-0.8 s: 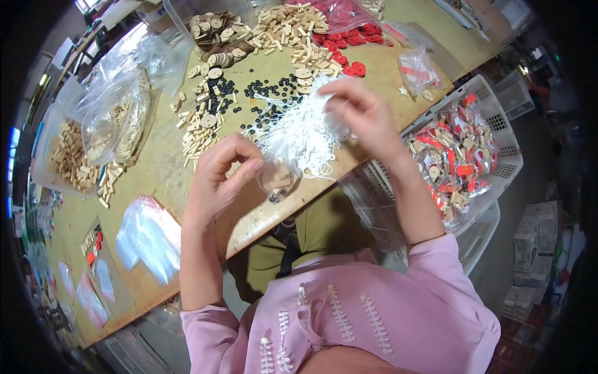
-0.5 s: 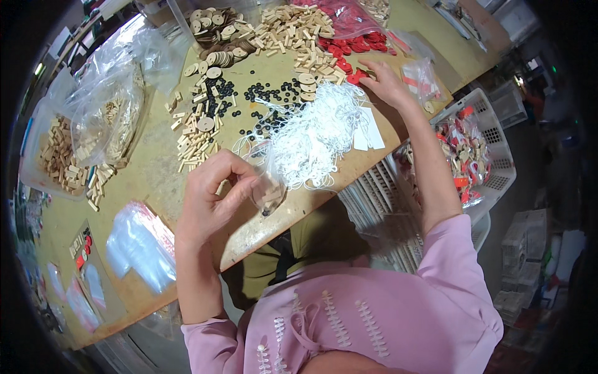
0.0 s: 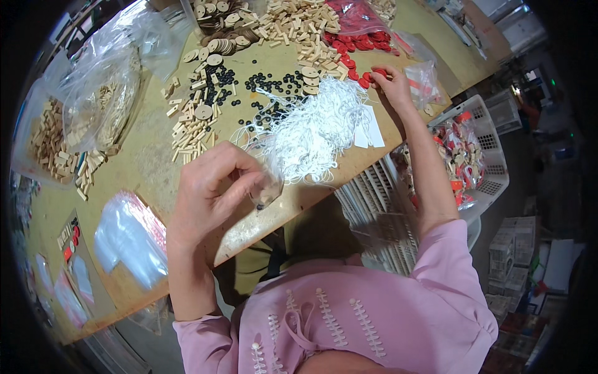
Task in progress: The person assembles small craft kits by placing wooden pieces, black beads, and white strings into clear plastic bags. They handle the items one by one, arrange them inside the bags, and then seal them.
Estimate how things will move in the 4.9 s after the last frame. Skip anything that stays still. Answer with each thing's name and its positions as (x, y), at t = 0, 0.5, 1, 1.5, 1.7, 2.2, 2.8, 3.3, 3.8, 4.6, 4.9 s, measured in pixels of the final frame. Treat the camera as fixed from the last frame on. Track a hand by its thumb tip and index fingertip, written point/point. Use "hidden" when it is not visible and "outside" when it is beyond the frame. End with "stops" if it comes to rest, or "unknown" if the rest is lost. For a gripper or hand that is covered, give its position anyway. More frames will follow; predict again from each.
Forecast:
small clear plastic bag of craft parts: (264, 184) (261, 181) (251, 175) (241, 158) (246, 160) (249, 160) (237, 169) (243, 188) (243, 191) (244, 194) (239, 187)
round red plastic piece: (377, 73) (265, 143) (235, 193) (242, 160) (248, 158) (251, 161) (224, 181) (222, 203) hidden hidden hidden
red ribbon with yellow stars and white back: (373, 127) (373, 127) (373, 127) (372, 126) (373, 142) (376, 140) (380, 95) (252, 141) (247, 163) (247, 189) (241, 181)
left hand: (259, 174)/(253, 172) (259, 176)/(258, 168) (247, 159)/(245, 154) (230, 150)/(227, 145) (235, 157)/(231, 153) (238, 161)/(233, 158) (229, 176)/(228, 168) (243, 192)/(243, 181) (244, 195)/(242, 180) (240, 182)/(237, 167) (234, 177)/(232, 163)
right hand: (371, 71)/(370, 70) (284, 128)/(272, 123) (337, 100)/(329, 95) (375, 151)/(378, 132) (378, 163)/(379, 140) (385, 154)/(382, 146) (406, 97)/(400, 88) (285, 106)/(259, 109) (248, 134)/(240, 140) (245, 172)/(244, 172) (246, 172)/(245, 170)

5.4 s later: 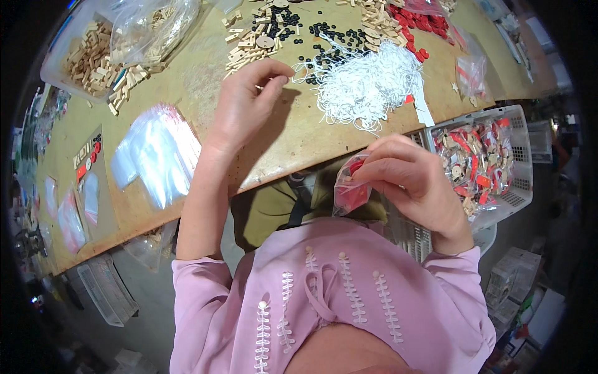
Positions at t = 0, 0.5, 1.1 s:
small clear plastic bag of craft parts: (351, 187) (355, 167) (318, 142)
red ribbon with yellow stars and white back: (351, 194) (354, 171) (318, 143)
white string: (304, 71) (293, 77) (328, 117)
left hand: (282, 79)/(286, 72) (294, 64)/(283, 65) (298, 132)/(311, 122)
right hand: (373, 186)/(361, 180) (368, 174)/(363, 170) (333, 152)/(323, 146)

